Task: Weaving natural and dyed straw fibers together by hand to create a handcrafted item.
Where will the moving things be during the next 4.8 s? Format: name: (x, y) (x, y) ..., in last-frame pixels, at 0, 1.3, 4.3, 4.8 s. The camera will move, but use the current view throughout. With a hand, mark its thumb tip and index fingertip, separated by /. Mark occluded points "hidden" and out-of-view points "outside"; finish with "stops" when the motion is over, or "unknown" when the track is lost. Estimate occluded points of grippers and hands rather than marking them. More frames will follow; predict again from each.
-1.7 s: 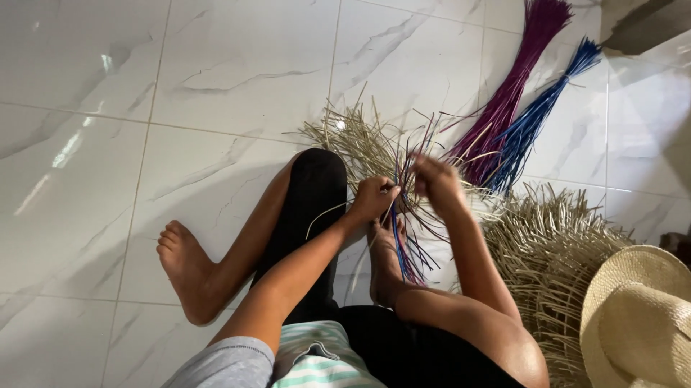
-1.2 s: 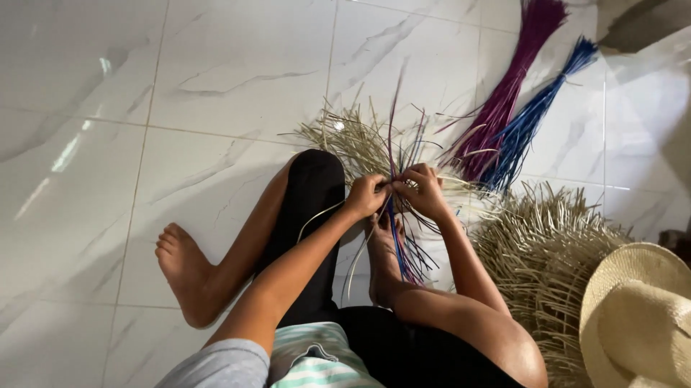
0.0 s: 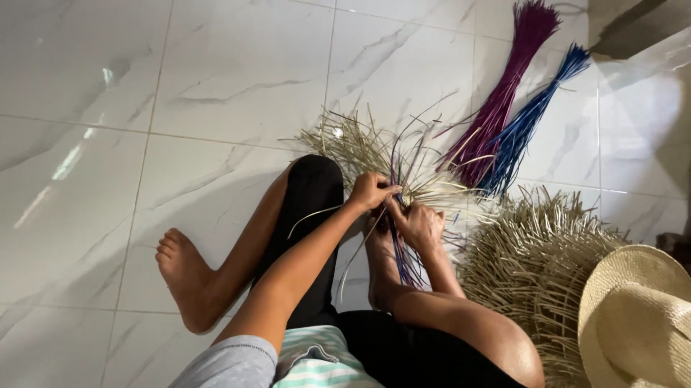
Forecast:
partly woven straw piece with purple and blue strands: (399, 194) (398, 195) (411, 204) (411, 204)
left hand: (399, 189)/(389, 191) (394, 185)/(380, 178) (470, 248)/(480, 257) (423, 244)/(419, 242)
right hand: (385, 203)/(406, 218) (494, 190)/(497, 191) (489, 188)/(488, 194) (425, 252)/(431, 251)

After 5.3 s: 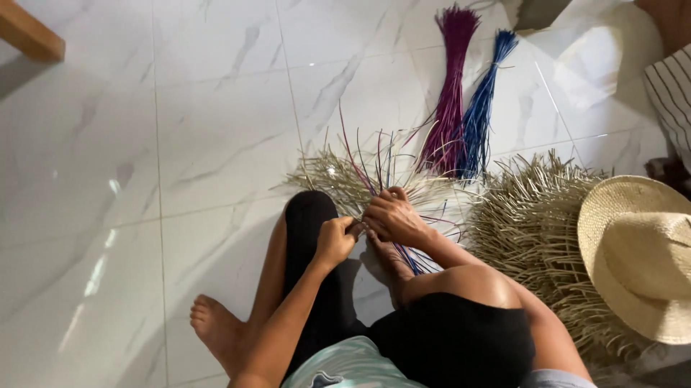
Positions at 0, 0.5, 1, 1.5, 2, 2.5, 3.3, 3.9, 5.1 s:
partly woven straw piece with purple and blue strands: (380, 205) (396, 219) (396, 219) (392, 213) (387, 209) (389, 210) (368, 203) stops
left hand: (359, 227)/(356, 235) (304, 214)/(309, 214) (313, 198)/(321, 176) (380, 220)/(385, 219) (307, 191)/(309, 182) (401, 199)/(402, 198) (345, 196)/(345, 195) (368, 197)/(365, 199) (365, 199)/(365, 201)
right hand: (367, 220)/(371, 217) (466, 162)/(470, 166) (443, 171)/(446, 172) (399, 190)/(404, 192) (460, 157)/(454, 154) (416, 173)/(415, 174) (372, 197)/(377, 196) (366, 197)/(372, 196) (368, 209)/(375, 210)

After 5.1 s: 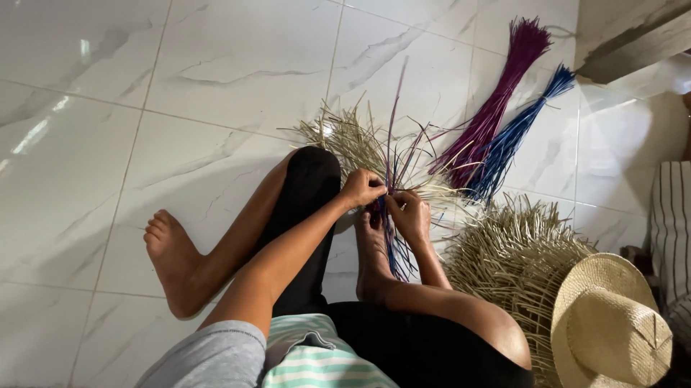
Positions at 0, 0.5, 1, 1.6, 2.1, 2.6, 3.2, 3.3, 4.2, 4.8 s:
left hand: (385, 189)/(383, 189) (384, 187)/(385, 188) (385, 188)/(385, 189) (387, 191)/(385, 190) (388, 190)/(385, 190) (389, 186)/(380, 186) (388, 181)/(379, 177) (385, 180)/(378, 180) (387, 184)/(379, 183) (384, 182)/(380, 176)
right hand: (386, 200)/(391, 204) (388, 199)/(389, 197) (392, 198)/(392, 199) (413, 173)/(409, 172) (389, 206)/(387, 204) (391, 202)/(392, 201) (389, 192)/(389, 191) (397, 191)/(397, 189) (382, 204)/(383, 204) (391, 190)/(393, 196)

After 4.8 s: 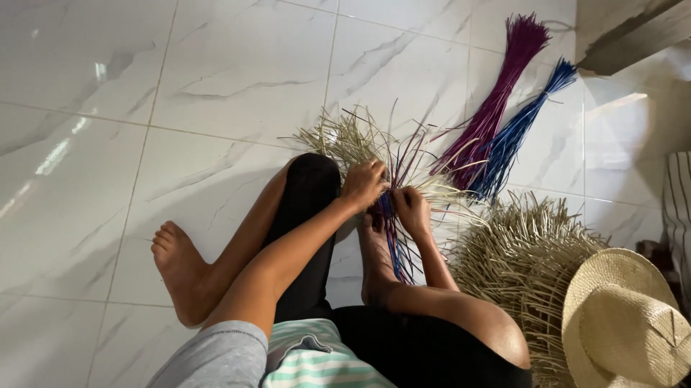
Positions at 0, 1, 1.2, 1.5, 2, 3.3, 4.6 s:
left hand: (387, 184)/(382, 178) (380, 185)/(377, 191) (380, 190)/(380, 191) (380, 190)/(383, 188) (377, 192)/(380, 194) (383, 190)/(383, 188) (384, 195)/(382, 195)
right hand: (393, 192)/(396, 197) (390, 190)/(392, 196) (390, 190)/(393, 195) (393, 185)/(397, 186) (386, 180)/(388, 179) (388, 205)/(385, 208) (389, 170)/(385, 167)

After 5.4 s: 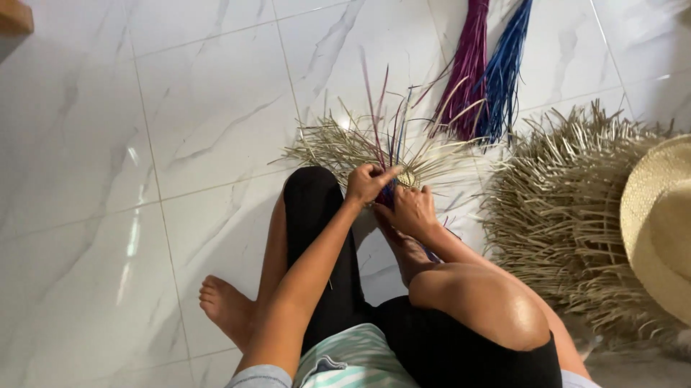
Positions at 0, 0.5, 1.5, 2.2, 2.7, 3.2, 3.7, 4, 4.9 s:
left hand: (395, 172)/(384, 181) (396, 178)/(380, 188) (402, 186)/(393, 187) (384, 187)/(389, 184) (397, 190)/(392, 193) (398, 186)/(391, 195) (397, 190)/(392, 193) (397, 188)/(393, 193) (379, 184)/(379, 193)
right hand: (378, 208)/(400, 201) (386, 208)/(397, 199) (395, 172)/(396, 172) (392, 181)/(394, 176) (393, 179)/(398, 175) (396, 173)/(396, 169) (393, 179)/(391, 177) (391, 185)/(389, 178) (367, 188)/(370, 182)

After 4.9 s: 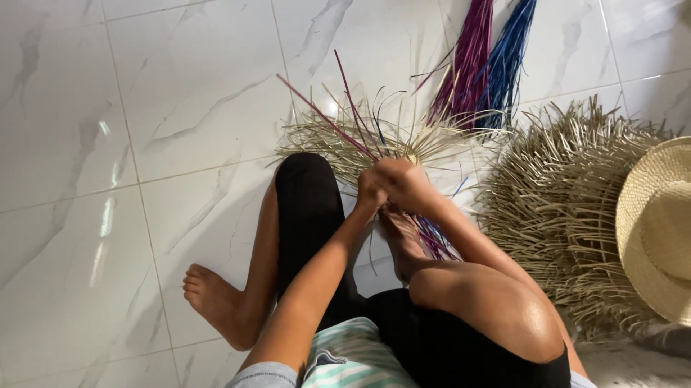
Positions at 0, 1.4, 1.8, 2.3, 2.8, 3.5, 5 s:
left hand: (384, 174)/(383, 184) (404, 175)/(394, 171) (407, 179)/(393, 176) (385, 169)/(383, 162) (395, 181)/(373, 166) (385, 167)/(378, 164) (379, 168)/(377, 165)
right hand: (371, 180)/(375, 174) (358, 179)/(350, 169) (399, 178)/(400, 166) (393, 174)/(396, 167) (392, 164)/(405, 158) (391, 167)/(401, 156) (382, 169)/(391, 161)

